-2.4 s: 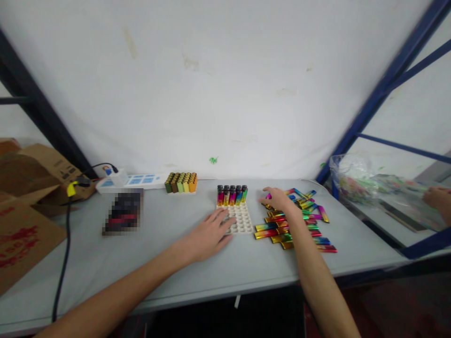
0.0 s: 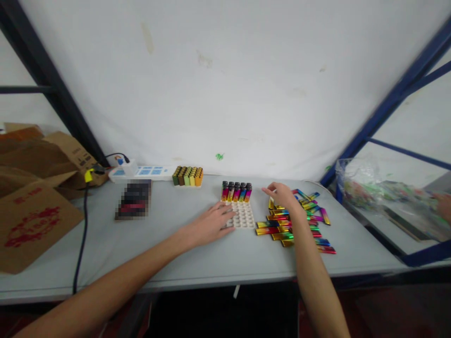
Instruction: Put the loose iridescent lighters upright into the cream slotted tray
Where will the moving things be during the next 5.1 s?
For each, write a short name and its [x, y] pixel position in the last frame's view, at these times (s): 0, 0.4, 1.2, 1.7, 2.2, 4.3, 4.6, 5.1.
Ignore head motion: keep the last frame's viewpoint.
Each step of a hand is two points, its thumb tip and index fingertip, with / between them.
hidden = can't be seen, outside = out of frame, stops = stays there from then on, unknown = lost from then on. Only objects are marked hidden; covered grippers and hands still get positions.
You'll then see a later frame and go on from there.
iridescent lighter: [271, 202] [271, 198] [258, 181] [246, 188] [224, 197] stops
iridescent lighter: hidden hidden hidden hidden hidden [276, 195] [270, 195] [262, 190]
right hand: [262, 191]/[266, 194] [267, 198]/[272, 193] [255, 183]/[258, 177] [242, 187]/[248, 176] [227, 196]/[224, 192] [272, 191]/[274, 194] [270, 193]/[268, 190] [260, 185]/[262, 181]

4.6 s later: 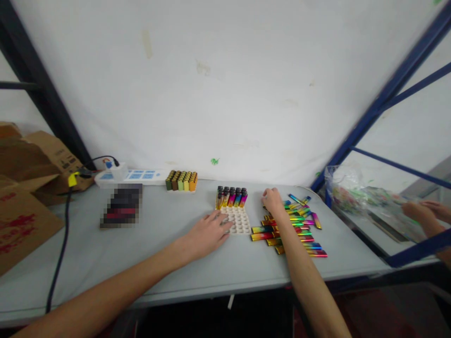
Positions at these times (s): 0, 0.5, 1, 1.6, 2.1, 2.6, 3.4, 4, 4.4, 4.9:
iridescent lighter: [264, 200] [257, 195] [249, 195] [225, 202] stops
iridescent lighter: [295, 199] [295, 199] [295, 199] [295, 199] [295, 199] [294, 198] [275, 192] [267, 190] [246, 182] [240, 194]
right hand: [264, 198]/[263, 196] [255, 190]/[257, 186] [245, 192]/[246, 187] [228, 200]/[224, 198] [257, 180]/[255, 178] [294, 196]/[296, 196] [276, 195]/[274, 194] [265, 195]/[265, 196] [244, 186]/[246, 183] [239, 197]/[241, 186]

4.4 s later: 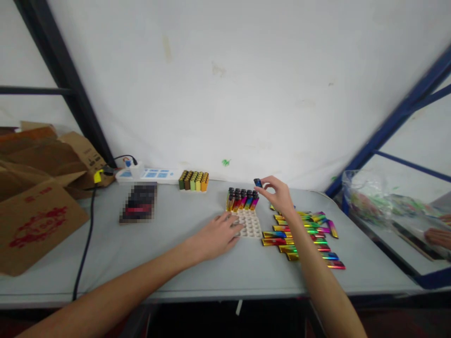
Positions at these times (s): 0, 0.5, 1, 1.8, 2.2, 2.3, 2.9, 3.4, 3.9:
iridescent lighter: [259, 184] [251, 196] [243, 202] stops
iridescent lighter: hidden hidden hidden [275, 201] [276, 201] [275, 200] [260, 200] [251, 202] [250, 203]
right hand: [256, 188]/[258, 185] [251, 199]/[252, 188] [249, 201]/[245, 199] [271, 188]/[269, 189] [272, 205]/[273, 200] [273, 204]/[272, 198] [260, 196]/[262, 191] [252, 202]/[254, 198] [254, 199]/[254, 198]

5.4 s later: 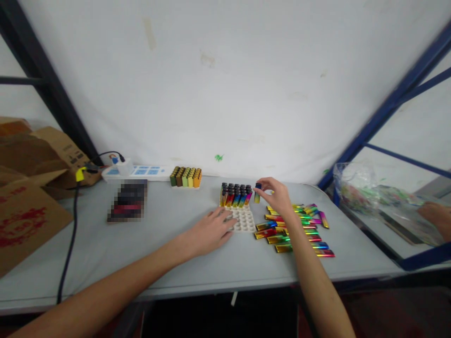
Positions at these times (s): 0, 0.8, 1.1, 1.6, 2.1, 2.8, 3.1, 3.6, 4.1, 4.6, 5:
iridescent lighter: [257, 192] [249, 197] stops
iridescent lighter: hidden hidden hidden [274, 201] [272, 200] [267, 184] [258, 188] [240, 201] [236, 201] [230, 203] [228, 201]
left hand: [231, 231]/[237, 223] [230, 232]/[237, 223] [230, 232]/[237, 223] [230, 231]/[237, 223] [230, 232]/[237, 222] [231, 231]/[237, 223] [232, 231]/[237, 223] [233, 233]/[237, 221] [234, 234]/[236, 222] [241, 245]/[245, 236] [242, 246]/[245, 235]
right hand: [254, 188]/[257, 184] [250, 195]/[251, 192] [249, 197]/[249, 195] [275, 191]/[273, 188] [271, 202]/[268, 200] [263, 184]/[261, 182] [254, 188]/[255, 184] [235, 205]/[237, 201] [232, 201]/[235, 201] [229, 206]/[231, 202] [222, 203]/[229, 203]

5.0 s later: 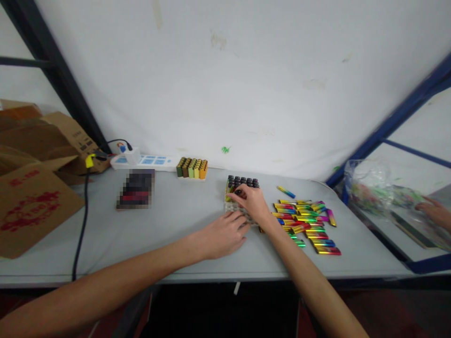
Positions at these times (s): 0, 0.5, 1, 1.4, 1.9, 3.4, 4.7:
iridescent lighter: [286, 192] [286, 192] [285, 190] [284, 189] [279, 178] [238, 192] [236, 193]
left hand: [247, 238]/[250, 228] [246, 239]/[249, 229] [244, 239]/[249, 229] [242, 233]/[247, 228] [235, 228]/[247, 225] [242, 232]/[248, 226] [241, 232]/[248, 226]
right hand: [228, 195]/[234, 196] [224, 196]/[232, 192] [276, 171]/[275, 174] [282, 192]/[282, 189] [274, 179]/[275, 172] [238, 197]/[239, 191] [278, 200]/[283, 194]

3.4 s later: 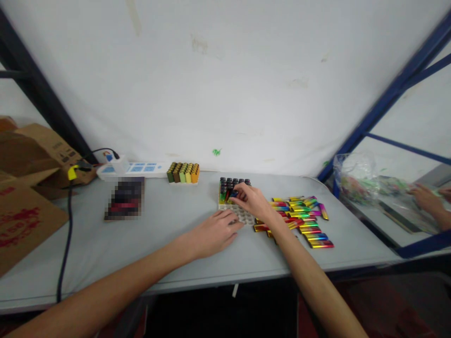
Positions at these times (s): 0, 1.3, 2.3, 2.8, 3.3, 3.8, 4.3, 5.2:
iridescent lighter: hidden hidden [267, 189] [255, 184] [241, 196] [240, 195] [244, 195] [237, 196]
right hand: [232, 199]/[232, 192] [272, 199]/[276, 192] [266, 190]/[263, 188] [255, 185]/[260, 176] [236, 200]/[233, 189] [238, 198]/[238, 192] [245, 194]/[238, 187] [239, 196]/[234, 192]

